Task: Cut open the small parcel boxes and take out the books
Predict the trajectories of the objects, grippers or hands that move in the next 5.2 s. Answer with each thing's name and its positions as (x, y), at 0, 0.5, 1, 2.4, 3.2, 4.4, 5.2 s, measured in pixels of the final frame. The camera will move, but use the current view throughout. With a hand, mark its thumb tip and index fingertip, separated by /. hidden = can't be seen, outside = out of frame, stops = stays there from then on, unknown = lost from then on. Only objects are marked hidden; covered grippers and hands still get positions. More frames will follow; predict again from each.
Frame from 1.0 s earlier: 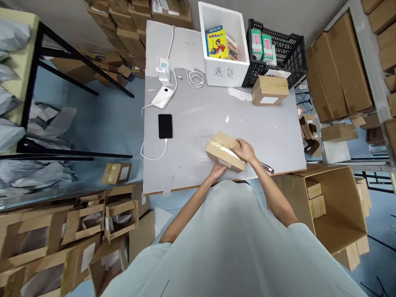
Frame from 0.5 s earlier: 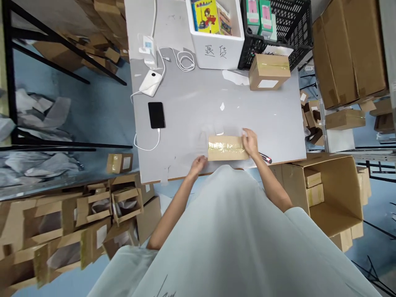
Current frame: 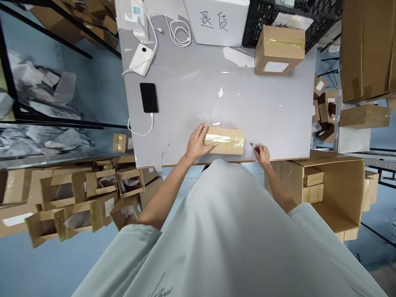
red and black utility knife: (256, 148) (257, 136) (217, 136) (208, 145) (264, 140) (249, 136) (214, 150)
left hand: (218, 145)/(208, 124) (221, 145)/(210, 127) (214, 147)/(210, 127) (214, 149)/(209, 128) (211, 137)/(204, 127) (212, 130)/(213, 128) (211, 135)/(212, 131)
right hand: (255, 151)/(256, 148) (256, 138)/(259, 134) (227, 138)/(227, 129) (208, 142)/(210, 140) (263, 141)/(260, 138) (246, 135)/(248, 134) (220, 155)/(224, 142)

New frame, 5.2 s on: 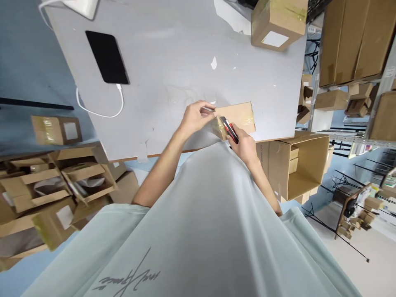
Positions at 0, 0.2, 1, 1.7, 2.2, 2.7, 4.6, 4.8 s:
small taped cardboard box: (234, 120) (233, 120) (234, 122) (237, 120) (232, 118) (232, 118) (212, 125) (220, 122)
red and black utility knife: (230, 130) (226, 131) (222, 134) (261, 132) (253, 125) (253, 121) (240, 117) (248, 117)
left hand: (217, 115)/(215, 110) (215, 115)/(216, 111) (217, 113)/(217, 110) (235, 117)/(235, 110) (247, 125)/(247, 119) (248, 125)/(249, 118) (187, 125)/(177, 121) (194, 121)/(189, 117)
right hand: (229, 136)/(230, 123) (226, 136)/(228, 123) (228, 144)/(224, 132) (259, 138)/(261, 125) (255, 132)/(253, 119) (254, 133)/(255, 116) (236, 122)/(237, 125) (244, 122)/(245, 126)

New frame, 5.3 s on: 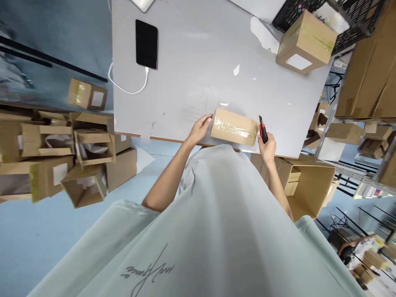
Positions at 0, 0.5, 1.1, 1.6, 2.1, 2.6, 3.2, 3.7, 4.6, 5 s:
small taped cardboard box: (235, 127) (235, 127) (233, 128) (235, 127) (247, 134) (253, 137) (242, 135) (243, 125) (250, 128) (250, 128)
red and black utility knife: (263, 130) (230, 129) (229, 129) (225, 124) (246, 133) (275, 148) (272, 145) (267, 130) (242, 139) (240, 140)
left hand: (212, 119)/(214, 115) (218, 129)/(221, 117) (217, 131)/(221, 119) (217, 130)/(220, 117) (228, 134)/(232, 123) (237, 135)/(238, 125) (227, 127)/(225, 118) (230, 133)/(230, 125) (234, 118)/(236, 114) (234, 118)/(236, 115)
right hand: (259, 134)/(259, 137) (231, 133)/(233, 128) (228, 132)/(231, 129) (231, 127)/(230, 126) (254, 136)/(247, 135) (277, 150)/(275, 149) (269, 144)/(266, 146) (266, 132)/(261, 128) (241, 145)/(243, 135) (240, 146)/(243, 135)

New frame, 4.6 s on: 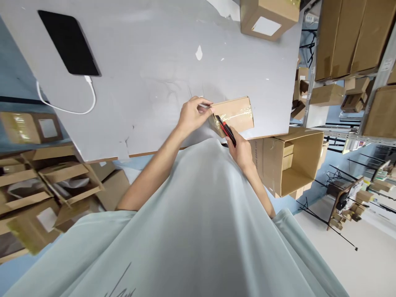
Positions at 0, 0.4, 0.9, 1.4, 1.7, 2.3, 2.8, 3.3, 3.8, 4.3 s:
red and black utility knife: (227, 131) (225, 132) (224, 131) (222, 132) (223, 131) (222, 134) (262, 128) (257, 119) (255, 116) (258, 119)
left hand: (212, 111)/(213, 105) (213, 111)/(214, 106) (213, 111)/(214, 106) (215, 110)/(215, 106) (215, 111)/(215, 107) (214, 107)/(212, 105) (238, 115)/(235, 107) (248, 123)/(247, 117) (246, 121)/(246, 116) (247, 118)/(247, 116)
right hand: (228, 138)/(227, 126) (227, 139)/(228, 127) (226, 139)/(228, 126) (226, 142)/(227, 129) (225, 143)/(227, 129) (229, 149)/(225, 135) (259, 137)/(259, 126) (256, 128)/(254, 117) (253, 128)/(254, 113) (255, 133)/(257, 118)

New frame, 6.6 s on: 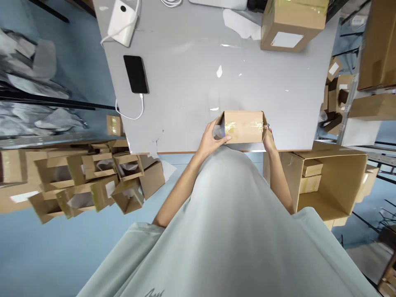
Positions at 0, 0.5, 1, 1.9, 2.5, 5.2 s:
small taped cardboard box: (243, 127) (244, 125) (226, 124) (221, 125) (223, 126) (214, 125)
book with illustrated cover and lavender back: (222, 130) (223, 128) (205, 125) (216, 126) (217, 121) (254, 112)
left hand: (229, 135)/(219, 117) (220, 130)/(219, 120) (198, 112)/(199, 112) (198, 121)/(197, 116) (211, 139)/(206, 118) (238, 129)/(235, 126)

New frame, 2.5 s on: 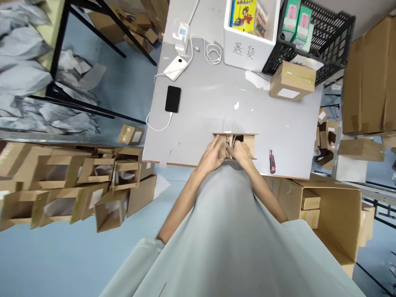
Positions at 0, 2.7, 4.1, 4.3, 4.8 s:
book with illustrated cover and lavender back: (231, 142) (270, 136) (244, 131) (245, 129) (244, 138)
left hand: (223, 156)/(224, 138) (250, 148)/(247, 146) (241, 142)/(236, 137) (246, 145)/(241, 141) (229, 136)/(227, 139)
right hand: (227, 146)/(232, 148) (291, 151)/(284, 150) (233, 152)/(240, 138) (236, 150)/(239, 140) (253, 149)/(251, 147)

